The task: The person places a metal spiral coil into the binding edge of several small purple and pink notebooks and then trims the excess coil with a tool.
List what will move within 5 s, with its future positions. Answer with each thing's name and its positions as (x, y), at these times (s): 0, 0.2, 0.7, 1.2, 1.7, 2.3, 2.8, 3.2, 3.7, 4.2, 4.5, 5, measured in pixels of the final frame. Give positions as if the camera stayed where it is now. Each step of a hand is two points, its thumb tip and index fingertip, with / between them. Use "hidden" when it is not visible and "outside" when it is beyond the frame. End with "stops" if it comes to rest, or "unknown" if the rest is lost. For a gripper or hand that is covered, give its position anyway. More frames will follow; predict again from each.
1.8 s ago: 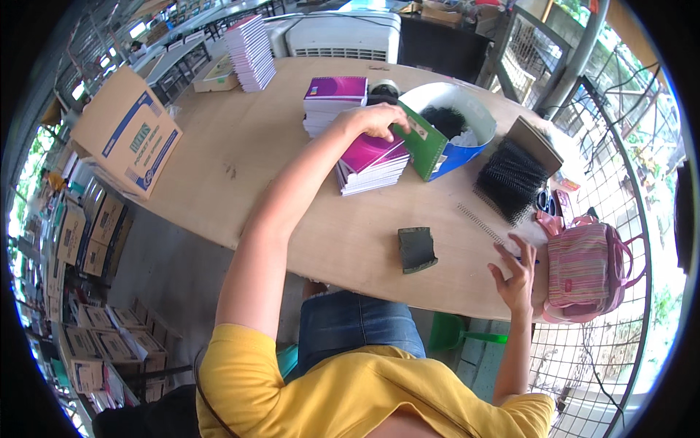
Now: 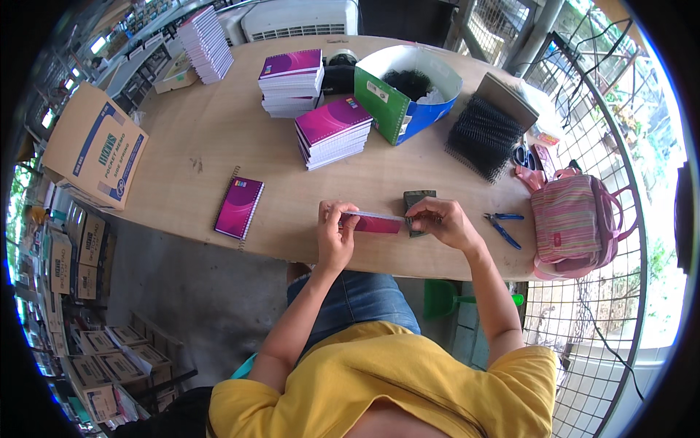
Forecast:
purple and pink notebook: hidden (371, 223) (372, 223) (369, 226) (373, 226) (380, 229) (380, 226) (386, 231) (390, 230) (373, 219) (378, 225) (377, 240)
metal spiral coil: (433, 219) (433, 222) (425, 219) (435, 231) (437, 237) (424, 239) (407, 229) (399, 233) (399, 227) (383, 202) (389, 209) (394, 223)
dark green rubber pad: (419, 208) (419, 208) (419, 208) (419, 208) (422, 213) (406, 216) (411, 193) (398, 197) (376, 207) (374, 197) stops
blue-handled cutting pliers: (502, 224) (502, 224) (502, 224) (502, 224) (502, 224) (502, 224) (502, 224) (502, 224) (502, 224) (502, 222) (410, 190) (388, 205)
right hand: (414, 220)/(412, 214) (413, 224)/(412, 216) (402, 225)/(405, 213) (428, 216)/(415, 193) (427, 206)/(413, 207) (409, 216)/(403, 209) (402, 206)/(400, 202) (398, 205)/(394, 203) (383, 202)/(381, 199) (500, 232)/(510, 209) (419, 202)/(408, 174) (402, 211)/(392, 190)

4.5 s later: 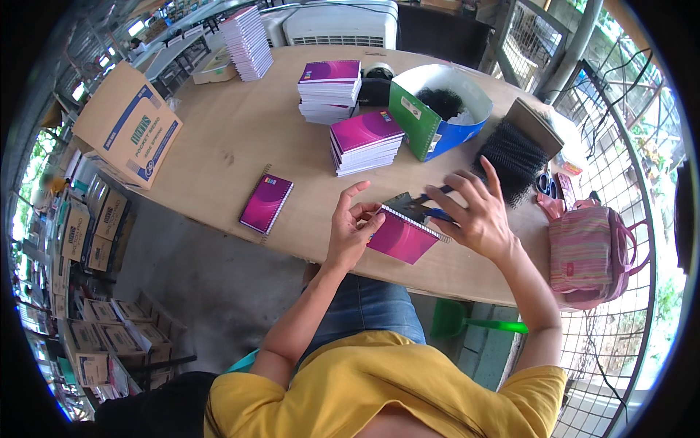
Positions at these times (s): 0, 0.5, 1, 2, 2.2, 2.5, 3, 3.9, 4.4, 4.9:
purple and pink notebook: (401, 235) (398, 250) (398, 252) (266, 200) stops
purple and pink notebook: (365, 129) (365, 129) (365, 129) (365, 129) (365, 129) (369, 134) (345, 159) (380, 230) (385, 234) (384, 235)
metal spiral coil: (413, 222) (416, 236) (416, 240) (256, 189) stops
metal spiral coil: hidden hidden hidden hidden hidden hidden (507, 185) (434, 230) (435, 238) (436, 238)
dark green rubber pad: (404, 206) (404, 206) (404, 206) (404, 206) (419, 208) (455, 213) stops
blue-handled cutting pliers: (435, 204) (414, 216) (413, 211) (496, 237) stops
left hand: (384, 217)/(368, 184) (385, 221)/(368, 187) (386, 223)/(370, 187) (272, 191)/(259, 178) (357, 144)/(360, 126) (383, 137)/(402, 127) (324, 145)/(327, 115) (367, 223)/(364, 216) (374, 228)/(370, 221) (374, 229)/(371, 222)
right hand: (442, 218)/(435, 189) (425, 225)/(419, 204) (429, 219)/(418, 202) (434, 242)/(443, 208) (414, 231)/(420, 200) (474, 222)/(483, 203) (494, 190)/(496, 187) (423, 235)/(420, 227) (420, 236)/(420, 229) (419, 243)/(423, 236)

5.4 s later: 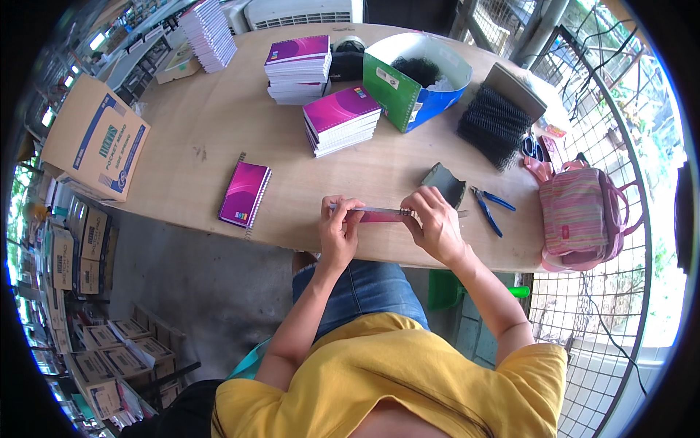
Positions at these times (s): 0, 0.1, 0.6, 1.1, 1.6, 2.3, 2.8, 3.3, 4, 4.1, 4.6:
purple and pink notebook: (374, 215) (370, 216) (385, 218) (391, 220) (392, 223) (395, 226) (384, 217) (387, 232) (232, 194) (236, 195) (248, 198)
metal spiral coil: (427, 214) (427, 222) (436, 225) (434, 231) (419, 226) (404, 224) (395, 202) (403, 220) (242, 175) (252, 190) (259, 200)
dark green rubber pad: (444, 184) (444, 184) (452, 183) (415, 203) (411, 201) (389, 197) (400, 178) stops
blue-handled cutting pliers: (490, 205) (490, 205) (490, 205) (490, 205) (490, 205) (490, 205) (485, 194) (399, 186) (486, 197) (480, 201) (483, 204)
left hand: (361, 211)/(358, 204) (363, 212)/(358, 205) (392, 217)/(365, 198) (396, 222)/(368, 199) (397, 223)/(369, 200) (367, 206)/(355, 181) (361, 202)/(339, 168) (365, 207)/(343, 170) (219, 153)/(222, 144) (249, 149)/(255, 146) (274, 165)/(278, 164)
right hand: (403, 216)/(404, 213) (408, 217)/(404, 204) (453, 200)/(438, 178) (426, 206)/(418, 206) (409, 198)/(406, 199) (398, 194)/(392, 186) (482, 204)/(490, 181) (408, 195)/(394, 182) (486, 199)/(490, 185) (484, 206)/(488, 189) (484, 212)/(491, 190)

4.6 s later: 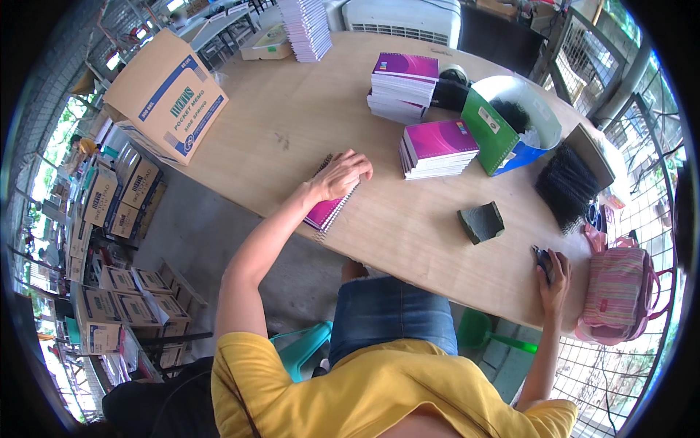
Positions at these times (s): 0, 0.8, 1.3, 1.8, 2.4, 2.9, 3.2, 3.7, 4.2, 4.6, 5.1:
purple and pink notebook: (442, 139) (438, 141) (444, 222) (446, 258) (444, 254) (448, 255) (448, 256) (450, 257) stops
metal spiral coil: hidden (555, 207) (545, 207) (499, 257) (498, 263) (500, 267) (499, 269) (498, 268) (502, 268) (501, 269) (489, 285)
dark green rubber pad: (481, 222) (481, 222) (481, 222) (481, 222) (481, 222) (481, 222) (481, 222) (481, 222) (481, 222) (474, 219) (512, 251)
blue-handled cutting pliers: (544, 263) (560, 262) stops
left hand: (360, 175)/(364, 175) (465, 140)/(475, 136) (421, 206)/(414, 197) (440, 249)/(434, 239) (441, 250)/(437, 243) (445, 252)/(438, 242) (457, 258)/(438, 242) (460, 260)/(442, 245) (460, 260)/(445, 247) (464, 263)/(439, 240) (465, 263)/(442, 237)
right hand: (540, 268)/(551, 249) (548, 210)/(553, 200) (550, 220)/(550, 211) (492, 257)/(488, 248) (487, 265)/(488, 256) (488, 267)/(488, 260) (484, 270)/(485, 260) (482, 265)/(485, 253) (477, 266)/(480, 259) (472, 234)/(479, 213) (527, 230)/(496, 233)

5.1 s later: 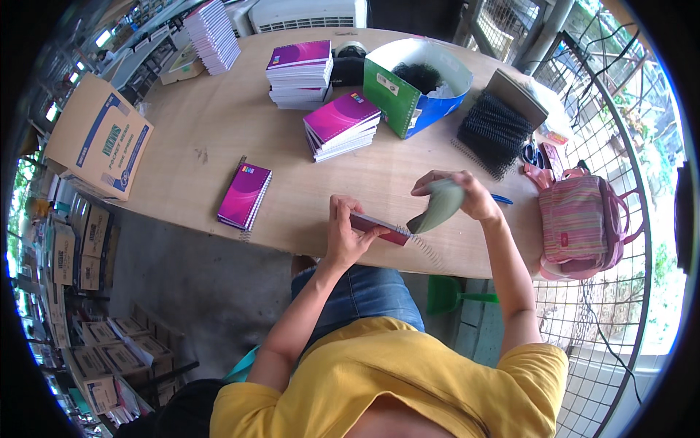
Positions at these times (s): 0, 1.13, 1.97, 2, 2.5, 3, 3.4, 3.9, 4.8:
purple and pink notebook: (380, 229) (387, 225) (393, 229) (393, 230) (393, 227) (396, 225) (396, 226) (378, 223) (387, 242)
metal spiral coil: (423, 246) (435, 242) (439, 245) (431, 238) (422, 235) (423, 229) (414, 223) (401, 210) (399, 216)
dark green rubber pad: (436, 206) (421, 217) (418, 212) (415, 210) (414, 199) (416, 204) (403, 199) (376, 198) (376, 198)
blue-handled cutting pliers: (500, 200) (500, 200) (500, 200) (500, 200) (500, 200) (500, 200) (500, 200) (500, 200) (391, 190)
left hand: (392, 230)/(360, 209) (397, 228)/(366, 207) (396, 229)/(369, 208) (395, 229)/(368, 208) (389, 222)/(369, 202) (365, 213)/(364, 206) (368, 212)/(362, 200) (360, 209)/(348, 184) (366, 209)/(347, 175)
right hand: (446, 181)/(418, 192) (434, 209)/(423, 207) (422, 211)/(425, 205) (424, 210)/(424, 205) (416, 211)/(417, 206) (413, 215)/(413, 208) (403, 208)/(405, 208) (452, 198)/(457, 168) (388, 210)/(392, 173)

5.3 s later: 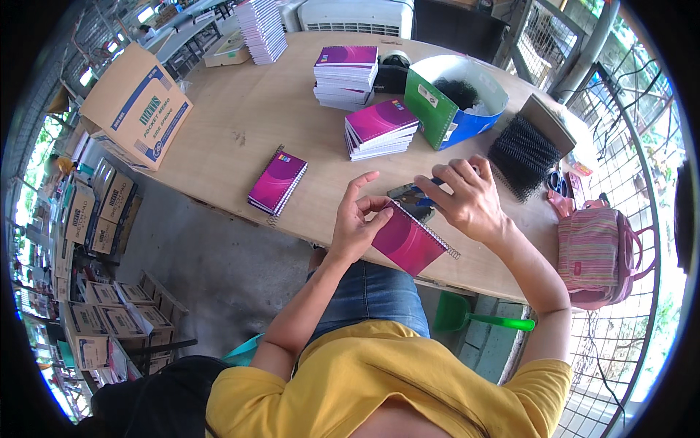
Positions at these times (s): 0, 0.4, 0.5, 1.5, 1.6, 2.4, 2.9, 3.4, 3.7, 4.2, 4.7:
purple and pink notebook: (409, 241) (337, 188) (288, 167) (284, 161) stops
purple and pink notebook: (381, 119) (381, 119) (381, 119) (382, 124) (385, 123) (395, 220) (393, 221) (394, 220) (394, 221) (394, 220) (405, 225)
metal spiral coil: (427, 230) (347, 166) (292, 147) (265, 169) stops
metal spiral coil: (503, 178) (503, 178) (503, 178) (503, 178) (503, 176) (459, 222) (450, 221) (448, 223) (448, 224) (446, 229) (456, 253)
dark green rubber pad: (410, 200) (410, 200) (410, 200) (410, 200) (410, 200) (410, 200) (410, 200) (410, 200) (410, 200) (410, 200) (458, 209)
blue-handled cutting pliers: (424, 194) (455, 180) (474, 191) (502, 218) stops
left hand: (393, 211)/(378, 174) (316, 178)/(310, 160) (266, 170)/(262, 155) (392, 124)/(410, 114) (398, 123)/(417, 115) (383, 217)/(379, 208) (384, 215)/(376, 208) (385, 214)/(376, 207) (387, 215)/(377, 208) (389, 218)/(377, 209) (414, 229)/(389, 203)
right hand: (437, 204)/(423, 180) (459, 203)/(465, 167) (474, 209)/(484, 178) (456, 204)/(463, 182) (485, 181)/(492, 172) (445, 219)/(441, 211) (435, 224)/(432, 212) (431, 229)/(431, 215) (426, 226)/(430, 212) (424, 221)/(430, 201) (448, 213)/(438, 215)

